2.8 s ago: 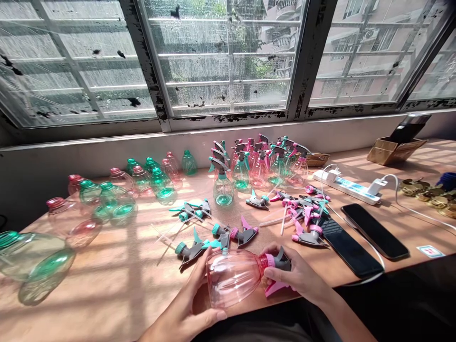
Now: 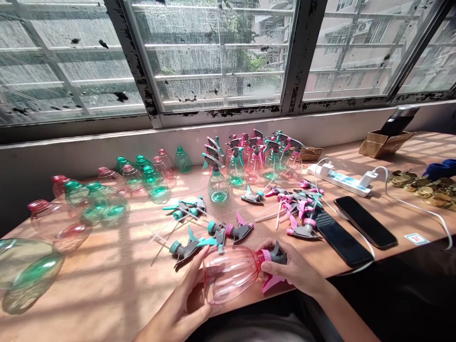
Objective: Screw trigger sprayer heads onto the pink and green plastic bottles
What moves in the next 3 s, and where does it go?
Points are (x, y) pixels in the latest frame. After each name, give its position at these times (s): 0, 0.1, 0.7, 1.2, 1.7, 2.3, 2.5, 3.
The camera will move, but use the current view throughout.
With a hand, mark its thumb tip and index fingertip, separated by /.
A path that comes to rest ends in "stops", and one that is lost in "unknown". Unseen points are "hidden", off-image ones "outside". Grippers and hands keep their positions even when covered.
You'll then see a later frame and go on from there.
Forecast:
left hand: (210, 299)/(206, 251) (210, 301)/(205, 250) (207, 299)/(200, 249) (210, 307)/(205, 251) (214, 314)/(206, 250) (212, 307)/(207, 249) (206, 301)/(202, 253) (215, 313)/(206, 252)
right hand: (260, 266)/(259, 258) (260, 266)/(258, 260) (260, 267)/(260, 258) (260, 272)/(261, 265) (260, 272)/(261, 267) (260, 266)/(261, 259) (260, 269)/(261, 263) (260, 277)/(261, 270)

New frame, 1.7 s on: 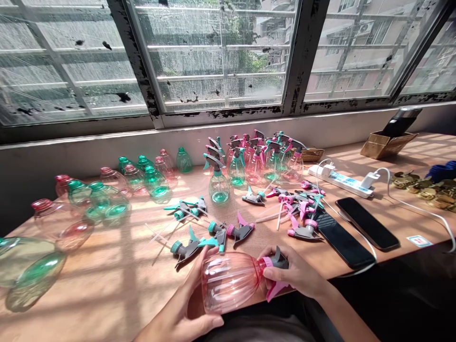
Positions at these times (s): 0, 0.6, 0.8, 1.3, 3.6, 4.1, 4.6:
pink translucent plastic bottle: (230, 281) (231, 277) (230, 277) (231, 280) (204, 303) (259, 184) (249, 180)
pink and grey trigger sprayer head: (277, 263) (277, 259) (277, 261) (277, 263) (270, 318) (312, 198) (251, 161)
left hand: (215, 313)/(207, 250) (213, 307)/(208, 249) (207, 301)/(203, 253) (216, 313)/(207, 252) unknown
right hand: (261, 272)/(262, 268) (261, 266)/(262, 259) (261, 270)/(262, 263) (261, 277)/(262, 271) outside/(241, 303) (285, 201)/(292, 197) (241, 169)/(254, 172)

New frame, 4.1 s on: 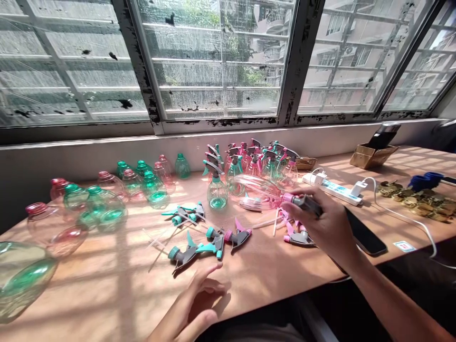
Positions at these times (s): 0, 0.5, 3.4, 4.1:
pink translucent plastic bottle: (258, 191) (247, 187) (237, 192) (237, 192)
pink and grey trigger sprayer head: (305, 203) (251, 168) (241, 170) (241, 170)
green translucent plastic bottle: (20, 269) (20, 269) (187, 287) (207, 269)
teal and grey trigger sprayer head: (250, 204) (250, 204) (254, 219) (309, 252)
left hand: (212, 308)/(220, 267) (217, 313)/(226, 286) (188, 306)/(177, 256) (202, 279)/(203, 249)
right hand: (282, 207)/(288, 203) (239, 176)/(252, 179) (257, 228)/(251, 215) (339, 253)/(306, 229)

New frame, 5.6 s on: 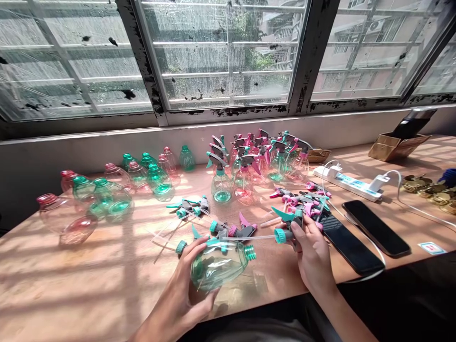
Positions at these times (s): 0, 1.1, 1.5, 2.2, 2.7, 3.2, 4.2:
green translucent plastic bottle: (218, 265) (223, 265) (224, 275) (228, 273) (229, 274) (231, 277) (229, 274)
teal and grey trigger sprayer head: (294, 226) (276, 250) (279, 260) (285, 254) (282, 255) stops
left hand: (210, 283)/(208, 246) (212, 291)/(205, 239) (218, 308)/(206, 245) (208, 306)/(206, 245) (213, 311)/(200, 242) (212, 304)/(204, 245) (215, 303)/(202, 242)
right hand: (294, 220)/(294, 210) (268, 248)/(264, 229) (258, 274)/(260, 271) (263, 265)/(263, 261) (261, 265)/(261, 255) (265, 264)/(264, 254) (260, 267)/(260, 260)

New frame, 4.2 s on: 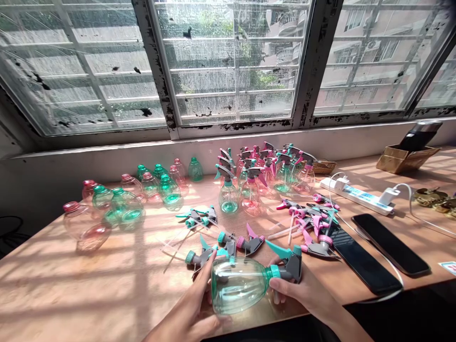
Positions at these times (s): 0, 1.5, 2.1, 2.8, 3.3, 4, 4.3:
left hand: (225, 314)/(212, 251) (224, 307)/(210, 248) (223, 317)/(215, 250) (221, 308)/(215, 253) (218, 321)/(215, 258) (219, 306)/(215, 251) (225, 318)/(213, 252)

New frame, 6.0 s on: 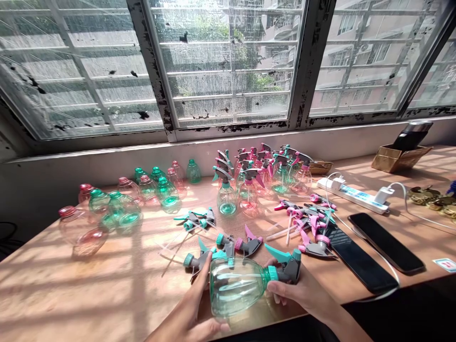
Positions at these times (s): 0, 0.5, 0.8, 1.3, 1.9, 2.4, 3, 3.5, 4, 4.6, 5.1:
left hand: (216, 320)/(210, 257) (211, 318)/(209, 257) (217, 307)/(213, 254) (217, 309)/(212, 253) (217, 308)/(211, 253) (216, 307)/(211, 252) (216, 307)/(209, 252) (218, 314)/(212, 254) (219, 311)/(213, 253) (217, 307)/(213, 254) (218, 310)/(212, 253)

